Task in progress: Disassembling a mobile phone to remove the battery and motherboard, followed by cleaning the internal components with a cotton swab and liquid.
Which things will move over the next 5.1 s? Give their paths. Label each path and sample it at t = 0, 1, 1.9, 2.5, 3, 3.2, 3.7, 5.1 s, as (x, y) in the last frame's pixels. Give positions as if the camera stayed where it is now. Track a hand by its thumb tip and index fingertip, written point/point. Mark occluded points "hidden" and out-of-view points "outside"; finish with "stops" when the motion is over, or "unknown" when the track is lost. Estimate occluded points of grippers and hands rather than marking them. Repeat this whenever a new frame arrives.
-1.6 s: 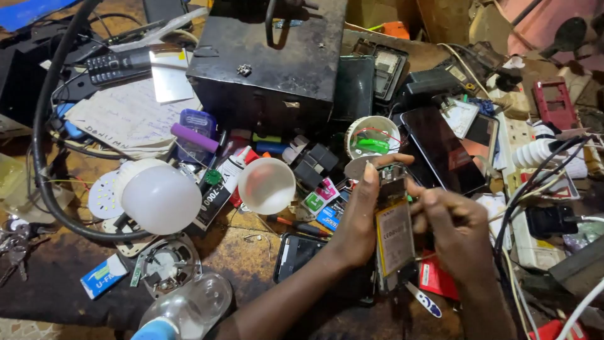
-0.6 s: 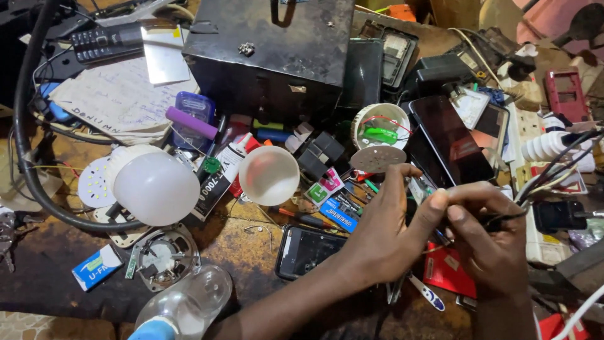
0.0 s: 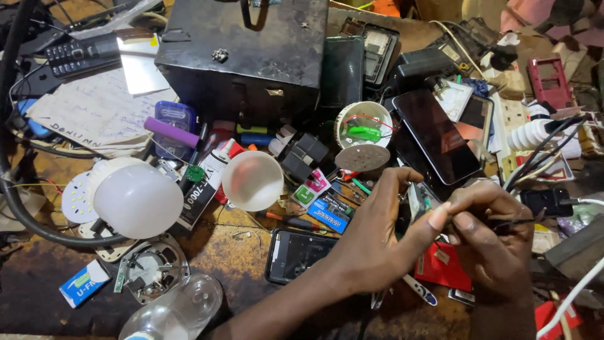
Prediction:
white smartphone with exposed battery and board: (413, 227) (410, 263) (407, 270) (431, 289) (467, 322) (471, 330) outside outside
thin dark metal tweezers: (505, 223) (497, 236) (501, 236) (523, 283) hidden hidden hidden hidden
left hand: (439, 213)/(421, 185) (443, 227)/(451, 208) (429, 212)/(455, 211) (486, 324)/(493, 237) outside/(516, 273) outside/(527, 282) outside outside
right hand: (463, 216)/(451, 211) (475, 246)/(464, 221) (470, 244)/(467, 237) (490, 290)/(487, 279) outside/(514, 334) outside outside outside

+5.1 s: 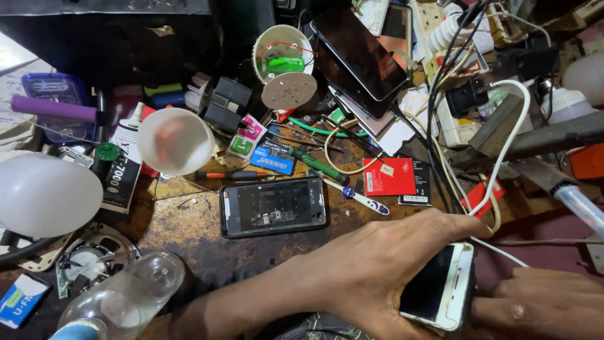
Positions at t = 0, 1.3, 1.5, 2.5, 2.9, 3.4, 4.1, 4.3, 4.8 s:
white smartphone with exposed battery and board: (436, 285) (476, 305) (475, 305) (433, 290) stops
left hand: (441, 337)/(484, 228) (428, 302)/(485, 238) (431, 309)/(487, 242) outside/(481, 234) outside/(485, 236) outside/(488, 235) outside/(488, 235) outside/(489, 235) outside/(487, 235)
right hand: outside/(473, 322) (530, 334)/(539, 339) (538, 310)/(535, 333) (477, 325)/(470, 331) (473, 330)/(465, 327) (464, 329)/(468, 328) (472, 324)/(470, 325) (465, 323)/(474, 325) (474, 326)/(466, 330)

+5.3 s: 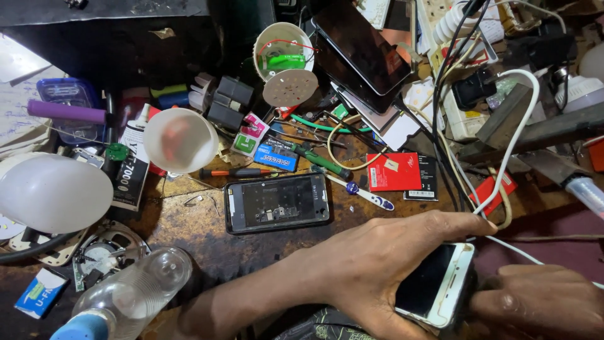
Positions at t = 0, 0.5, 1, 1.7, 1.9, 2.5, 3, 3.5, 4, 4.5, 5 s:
white smartphone with exposed battery and board: (434, 284) (435, 285) (433, 283) (434, 282) (434, 282) (432, 280) (432, 280) (432, 279) (434, 278) (428, 268) (423, 279)
left hand: outside/(484, 227) outside/(484, 229) outside/(482, 226) outside/(482, 223) (437, 339)/(482, 223) (435, 333)/(479, 222) (437, 334)/(481, 222) (434, 336)/(481, 223) (437, 334)/(483, 223) (438, 326)/(467, 204) (418, 331)/(468, 202)
right hand: (472, 316)/(466, 321) (473, 318)/(469, 325) (467, 319)/(467, 320) (470, 315)/(465, 324) (473, 316)/(467, 325) (476, 315)/(468, 319) (475, 309)/(468, 322) (471, 308)/(472, 323) (478, 309)/(474, 317) (542, 277)/(537, 293) unknown

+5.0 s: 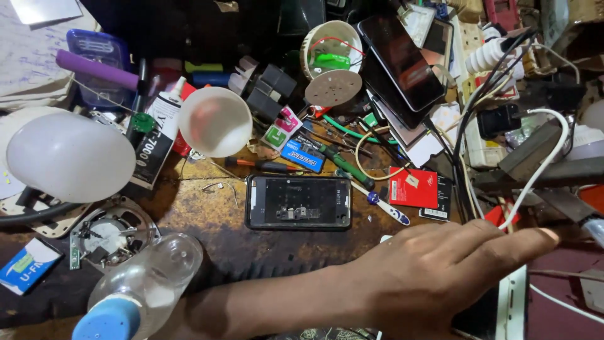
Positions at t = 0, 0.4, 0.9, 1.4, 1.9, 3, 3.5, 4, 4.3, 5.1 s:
white smartphone with exposed battery and board: (493, 307) (503, 305) (432, 207) (495, 266) (461, 278) (467, 289) (473, 292) stops
left hand: outside/(539, 236) outside/(546, 226) (493, 226)/(457, 122) outside/(533, 194) outside/(532, 225) outside/(535, 238) outside/(536, 242) outside/(535, 240) outside/(533, 236) outside/(535, 234)

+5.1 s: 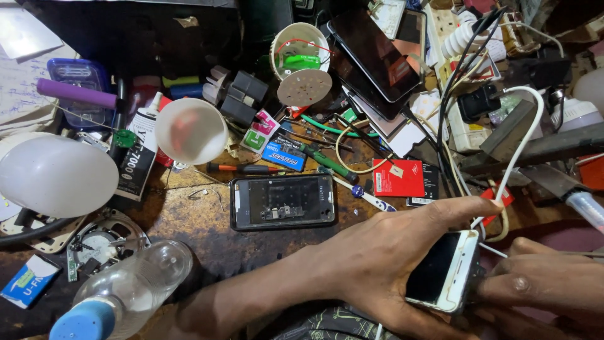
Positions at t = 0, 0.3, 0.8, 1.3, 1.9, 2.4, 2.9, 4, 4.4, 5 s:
right hand: (482, 312)/(476, 317) (492, 318)/(473, 318) (503, 327)/(472, 307) (498, 323)/(471, 310) (496, 322)/(474, 310) (481, 313)/(472, 317) (483, 315)/(471, 316) (504, 321)/(486, 311) (515, 315)/(491, 315) (510, 313)/(485, 296)

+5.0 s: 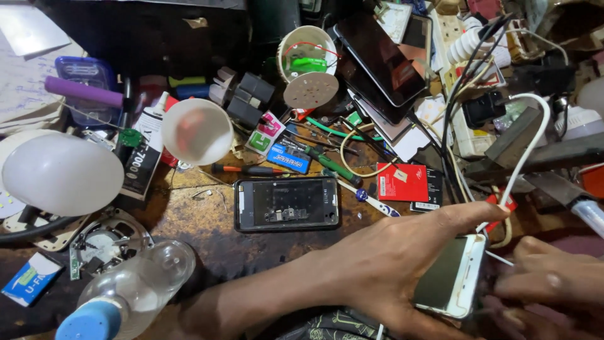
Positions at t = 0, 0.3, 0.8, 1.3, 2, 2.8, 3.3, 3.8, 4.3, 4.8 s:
white smartphone with exposed battery and board: (451, 276) (438, 238) (386, 176) (386, 174) (383, 166) (337, 120) (340, 132) (314, 157) (327, 167) (339, 178)
thin dark metal tweezers: hidden hidden hidden hidden hidden hidden hidden (340, 169) (401, 111) (418, 127)
left hand: (458, 339)/(495, 210) (470, 305)/(463, 172) (406, 162)/(384, 116) (363, 127)/(372, 106) (350, 111)/(369, 106) (291, 73)/(310, 60) (299, 82)/(315, 67) (298, 98)/(330, 104) (274, 104)/(367, 126) (311, 116)/(373, 146)
right hand: (515, 319)/(490, 302) (542, 265)/(536, 247) (370, 232)/(404, 167) (398, 204)/(400, 150) (400, 189)/(386, 148) (361, 137)/(337, 102) (359, 146)/(342, 112) (346, 162)/(328, 134) (377, 120)/(362, 102) (370, 144)/(363, 118)

